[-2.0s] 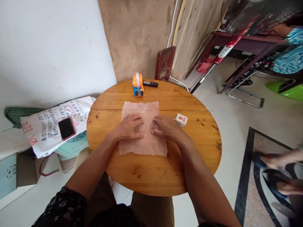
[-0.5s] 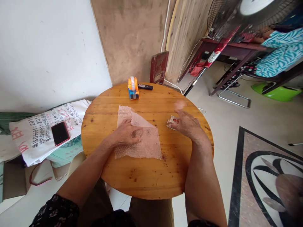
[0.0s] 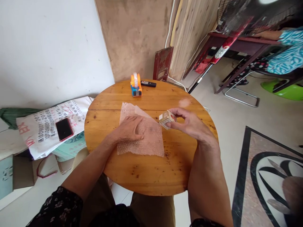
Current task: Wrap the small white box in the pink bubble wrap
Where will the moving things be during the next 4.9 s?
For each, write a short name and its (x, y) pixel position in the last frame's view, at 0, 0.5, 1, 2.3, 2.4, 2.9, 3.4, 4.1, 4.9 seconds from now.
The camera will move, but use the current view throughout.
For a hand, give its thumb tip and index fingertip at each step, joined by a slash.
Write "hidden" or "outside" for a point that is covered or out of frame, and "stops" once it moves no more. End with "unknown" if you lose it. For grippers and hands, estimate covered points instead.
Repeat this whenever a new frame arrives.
small white box: (167, 119) (147, 130) (147, 125) (141, 124) (141, 124) (141, 124) (141, 123) (141, 124) (141, 126)
left hand: (142, 136)/(144, 120) (142, 137)/(146, 115) (138, 128)/(139, 119) (131, 125)/(141, 111) (132, 125)/(141, 112) (132, 125)/(140, 115) (131, 124)/(140, 113) (130, 125)/(139, 114) (131, 149)/(140, 137)
right hand: (167, 123)/(165, 117) (149, 134)/(146, 127) (146, 130)/(144, 121) (145, 129)/(140, 118) (144, 130)/(139, 118) (144, 129)/(140, 118) (144, 129)/(140, 119) (143, 130)/(140, 120) (142, 131)/(139, 120)

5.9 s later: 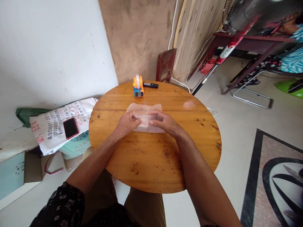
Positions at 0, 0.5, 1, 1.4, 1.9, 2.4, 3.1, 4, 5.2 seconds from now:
left hand: (140, 120)/(137, 120) (138, 122)/(136, 122) (139, 122)/(138, 120) (139, 122)/(139, 119) (137, 120)/(136, 117) (127, 122)/(125, 119) (129, 126)/(121, 127) (140, 125)/(140, 126) (138, 128)/(143, 127)
right hand: (149, 121)/(149, 116) (147, 121)/(151, 123) (149, 122)/(151, 122) (149, 121)/(146, 121) (139, 129)/(139, 124) (140, 128)/(138, 122) (140, 128)/(137, 122) (140, 129)/(138, 123) (156, 125)/(168, 136)

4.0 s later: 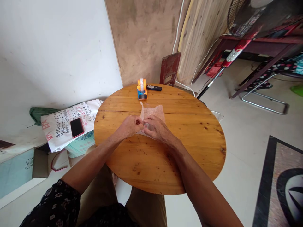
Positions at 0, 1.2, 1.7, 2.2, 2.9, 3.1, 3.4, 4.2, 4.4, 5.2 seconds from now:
pink bubble wrap sheet: (151, 120) (152, 124) (152, 123) (152, 122) (148, 122) (147, 121) stops
left hand: (143, 126)/(142, 128) (141, 129)/(145, 128) (141, 129)/(145, 129) (141, 129)/(145, 129) (141, 129)/(146, 128) (142, 130)/(146, 128) (141, 129)/(147, 129) (142, 130)/(145, 122) (142, 130)/(144, 123) (142, 127)/(138, 130)
right hand: (143, 130)/(141, 125) (159, 127)/(170, 138) (159, 125)/(168, 131) (156, 125)/(161, 127) (149, 121)/(153, 125) (147, 121)/(150, 124) (146, 123)/(147, 124) (145, 130)/(141, 126) (146, 131)/(141, 124) (146, 131)/(141, 121)

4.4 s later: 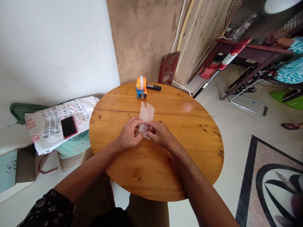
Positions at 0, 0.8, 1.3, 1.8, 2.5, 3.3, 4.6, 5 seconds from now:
left hand: (142, 132)/(145, 125) (142, 130)/(138, 132) (144, 128)/(141, 127) (145, 130)/(142, 128) (146, 130)/(147, 118) (146, 130)/(149, 115) (146, 129)/(148, 128) (145, 129)/(147, 126)
right hand: (146, 133)/(140, 126) (146, 133)/(140, 123) (148, 132)/(141, 120) (150, 129)/(147, 117) (153, 107)/(152, 104) (147, 110)/(149, 111) (146, 112)/(150, 113) (143, 111)/(149, 110)

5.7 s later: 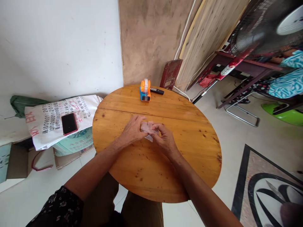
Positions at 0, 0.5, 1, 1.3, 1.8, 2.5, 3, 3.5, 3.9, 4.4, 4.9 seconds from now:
small white box: (147, 130) (147, 133) (146, 134) (148, 134) (149, 136) (149, 136) (151, 140) (152, 142) (151, 142) (148, 141) (148, 141)
pink bubble wrap sheet: (148, 130) (146, 134) (145, 134) (148, 134) (149, 136) (148, 136) (150, 140) (151, 142) (150, 141) (147, 141) (147, 141)
left hand: (147, 132)/(146, 120) (148, 134)/(148, 128) (141, 138)/(149, 125) (147, 135)/(150, 129) (152, 140)/(155, 130) (153, 136)/(154, 131) (153, 143)/(154, 137) (153, 145)/(155, 138) (152, 141)/(154, 136) (150, 136)/(151, 133) (150, 134)/(150, 134)
right hand: (149, 132)/(151, 131) (147, 139)/(147, 133) (151, 139)/(145, 133) (152, 136)/(151, 131) (154, 130)/(151, 131) (153, 131)/(149, 127) (155, 135)/(153, 130) (157, 130)/(155, 132) (157, 132)/(155, 134) (155, 134)/(150, 134) (153, 135)/(147, 134)

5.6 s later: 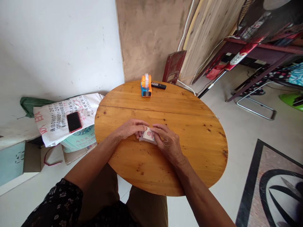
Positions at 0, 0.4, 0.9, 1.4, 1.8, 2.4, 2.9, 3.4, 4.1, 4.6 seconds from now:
right hand: (154, 131)/(148, 129) (154, 132)/(149, 130) (159, 130)/(155, 124) (153, 130)/(150, 128) (152, 131)/(149, 131) (151, 136)/(152, 121) (151, 135)/(151, 123) (153, 128)/(150, 128) (152, 130)/(149, 131) (155, 130)/(151, 127)

